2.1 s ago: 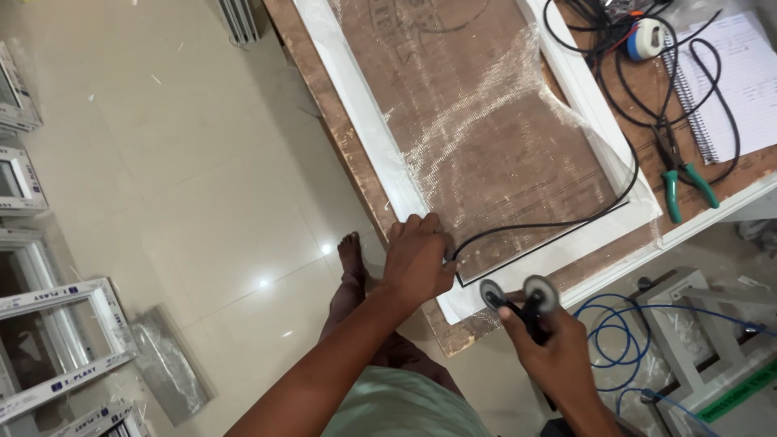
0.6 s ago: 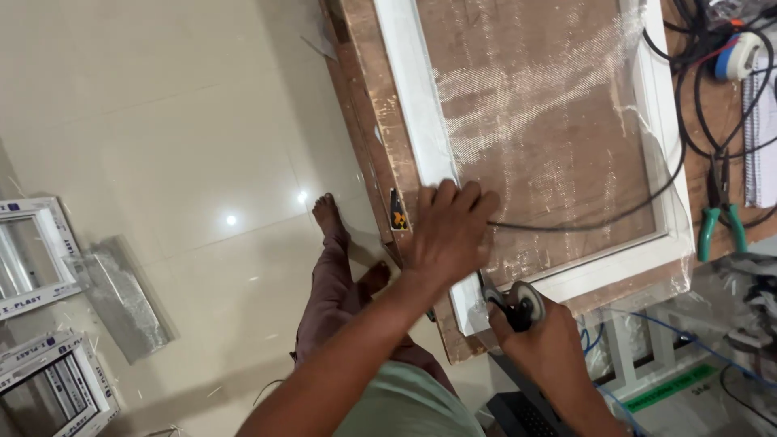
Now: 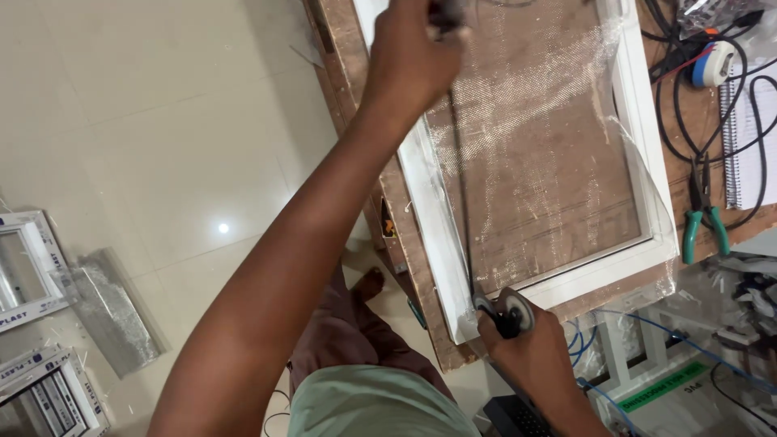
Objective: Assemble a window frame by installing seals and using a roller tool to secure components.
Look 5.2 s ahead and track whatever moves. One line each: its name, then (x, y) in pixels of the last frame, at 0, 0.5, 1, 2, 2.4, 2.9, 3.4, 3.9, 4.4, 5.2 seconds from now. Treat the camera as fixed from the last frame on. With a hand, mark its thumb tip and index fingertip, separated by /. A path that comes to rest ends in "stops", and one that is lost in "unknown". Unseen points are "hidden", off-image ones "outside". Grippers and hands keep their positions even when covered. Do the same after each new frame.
black two-wheel spline roller: (505, 320) (508, 320) (515, 323) (517, 316) (518, 308) (527, 333) (507, 303) (514, 296) (508, 276) (503, 241)
black rubber seal cord: (458, 146) (440, 158) (455, 174) (452, 175) (450, 174) (453, 180) (453, 169) (455, 161) (451, 153) (448, 129)
left hand: (465, 47)/(462, 20) (478, 230)/(424, 133) (479, 238)/(420, 142) (474, 230)/(419, 139) (479, 234)/(421, 142) (481, 237)/(423, 143) (475, 232)/(429, 141) (467, 231)/(451, 148) (462, 220)/(455, 158) (454, 202)/(442, 123)
right hand: (481, 318)/(499, 324) (482, 311)/(498, 321) (487, 312)/(505, 328) (487, 298)/(509, 313) (496, 303)/(510, 315) (498, 317)/(509, 332) (481, 285)/(497, 302) (482, 276)/(497, 288) (477, 264)/(493, 278) (474, 241)/(490, 253)

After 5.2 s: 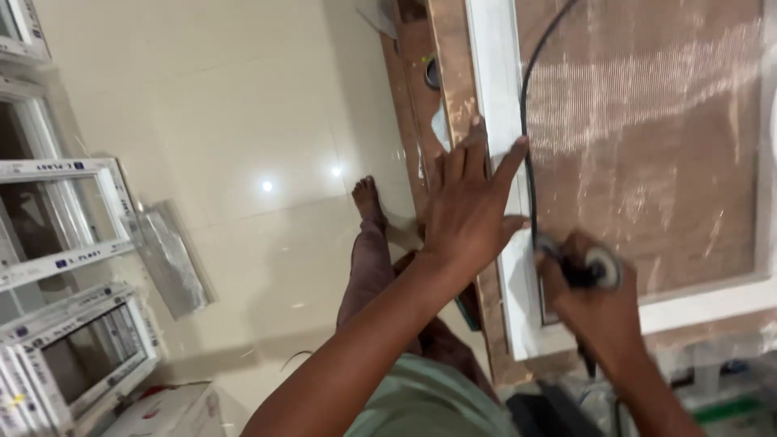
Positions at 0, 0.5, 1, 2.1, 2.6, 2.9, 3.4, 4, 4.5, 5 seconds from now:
black two-wheel spline roller: (577, 273) (567, 251) (564, 244) (576, 297) (569, 236) (573, 244) (571, 246) (568, 248) (568, 245) (560, 238)
black rubber seal cord: (526, 146) (523, 139) (518, 136) (520, 133) (518, 131) (520, 109) (515, 105) (516, 95) (515, 95) (510, 90)
left hand: (523, 225)/(520, 139) (521, 226)/(523, 142) (520, 232)/(527, 145) (520, 231)/(522, 139) (520, 211)/(517, 137) (519, 197)/(515, 122) (531, 178)/(514, 122) (519, 136)/(510, 34) (514, 130)/(501, 8) (514, 129)/(503, 14)
right hand: (542, 269)/(560, 284) (536, 239)/(550, 231) (536, 240)/(558, 257) (542, 277)/(560, 289) (536, 230)/(558, 240) (537, 235)/(559, 247) (536, 236)/(553, 234) (531, 239)/(549, 247) (533, 230)/(557, 249) (527, 222)/(544, 234)

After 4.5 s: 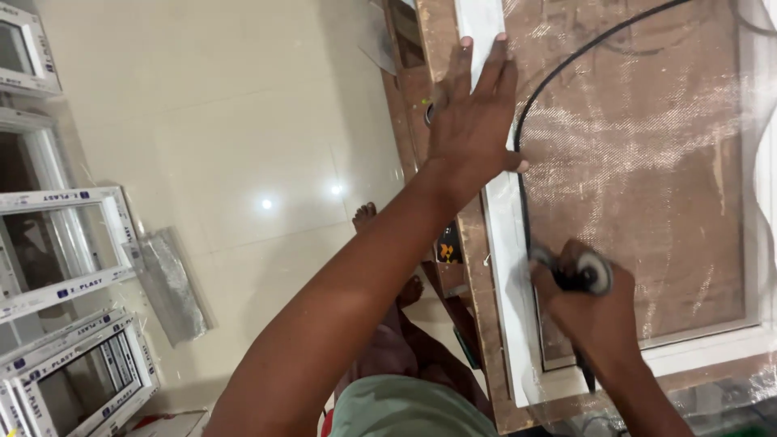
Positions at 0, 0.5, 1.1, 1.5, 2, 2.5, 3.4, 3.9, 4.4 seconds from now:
black two-wheel spline roller: (571, 279) (562, 272) (558, 250) (554, 199) (567, 300) (564, 327) (550, 221) (563, 225) (551, 183)
black rubber seal cord: (518, 131) (513, 127) (517, 137) (521, 112) (524, 111) (529, 112) (584, 80) (581, 56) (565, 44)
left hand: (517, 164)/(505, 51) (517, 163)/(507, 56) (511, 172)/(511, 74) (511, 151)/(517, 83) (515, 147)/(517, 81) (517, 148)/(521, 85) (507, 100)/(527, 92) (514, 71)/(540, 47) (521, 52)/(540, 21)
right hand: (535, 263)/(560, 283) (529, 255)/(546, 267) (527, 225)/(550, 241) (528, 214)/(550, 225) (534, 286)/(556, 303) (540, 316)/(559, 305) (534, 212)/(546, 200) (539, 210)/(552, 213) (525, 171)/(537, 186)

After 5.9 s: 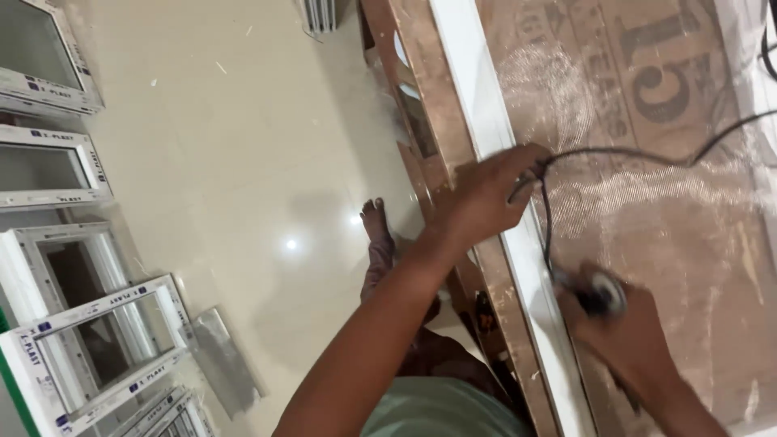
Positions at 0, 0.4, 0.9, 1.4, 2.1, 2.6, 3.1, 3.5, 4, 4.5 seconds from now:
black two-wheel spline roller: (590, 297) (577, 307) (574, 297) (568, 277) (561, 255) (559, 268) (563, 263) (555, 230) (551, 214) (548, 227)
black rubber seal cord: (577, 152) (575, 144) (571, 153) (577, 157) (584, 165) (578, 180) (572, 180) (564, 150) (574, 137) (582, 133)
left hand: (530, 190)/(545, 153) (531, 187)/(543, 156) (539, 188)/(541, 155) (540, 185)/(542, 159) (527, 196)/(553, 164) (512, 204)/(548, 175) (517, 190)/(540, 158) (508, 188)/(541, 150) (501, 185)/(537, 128) (510, 173)/(531, 133)
right hand: (560, 292)/(572, 300) (547, 293)/(562, 302) (543, 281)/(551, 286) (535, 267)/(550, 277) (536, 250)/(556, 260) (533, 256)/(546, 262) (532, 248)/(547, 259) (534, 238)/(543, 241) (531, 215)/(548, 217) (530, 221)/(539, 210)

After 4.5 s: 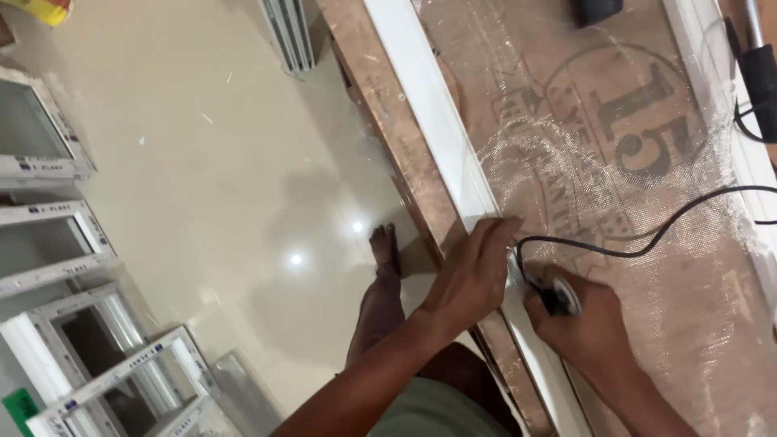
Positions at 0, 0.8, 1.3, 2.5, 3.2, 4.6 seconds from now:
black two-wheel spline roller: (549, 297) outside (608, 426) hidden hidden (747, 380)
black rubber seal cord: (565, 242) (577, 241) (665, 260) stops
translucent mesh screen sheet: (631, 249) (631, 249) (631, 249) (627, 208) (629, 205) (661, 235)
left hand: (503, 253)/(517, 218) (509, 253)/(510, 220) (542, 307)/(549, 263) (539, 128)/(463, 98) (502, 104)/(485, 93) (416, 51)/(442, 38)
right hand: (530, 293)/(537, 278) outside outside/(630, 410) (507, 230)/(519, 195) (575, 221)/(582, 221) (480, 275)/(481, 238)

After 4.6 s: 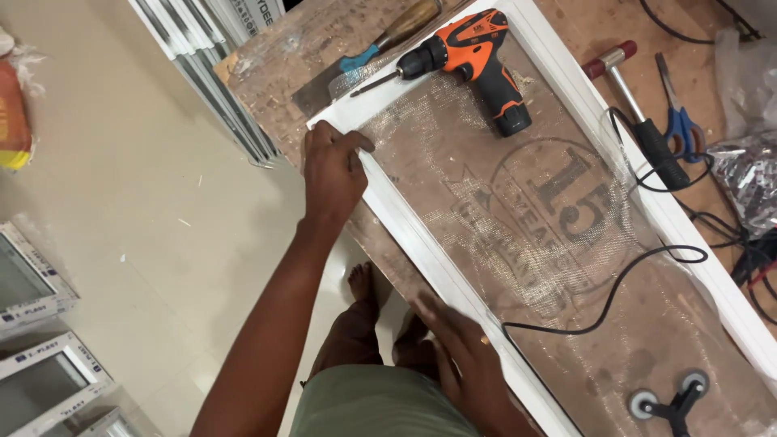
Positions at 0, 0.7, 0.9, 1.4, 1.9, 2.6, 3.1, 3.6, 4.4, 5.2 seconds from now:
black two-wheel spline roller: (671, 410) (671, 410) (671, 410) (671, 410) (671, 410) (671, 410) (671, 410) (671, 410) (685, 404) (689, 406)
black rubber seal cord: (571, 331) (571, 331) (571, 331) (571, 331) (571, 331) (571, 331) (552, 317) (555, 330) (569, 385) (569, 385)
translucent mesh screen sheet: (583, 279) (572, 262) (564, 255) (569, 268) stops
left hand: (348, 157)/(367, 144) (335, 155)/(360, 141) (340, 160)/(360, 144) (377, 164)/(362, 162) (455, 243)/(431, 196) (462, 289)/(410, 192) (460, 288)/(409, 191) (464, 293)/(413, 192) (455, 295)/(404, 194) (460, 294)/(406, 194)
right hand: (443, 340)/(436, 308) (428, 299)/(432, 260) (425, 299)/(429, 258) (414, 310)/(428, 258) (412, 319)/(426, 270) (481, 371)/(473, 350) (501, 328)/(510, 302) (555, 343)/(554, 324) (630, 415)/(627, 389) (681, 422)/(702, 375)

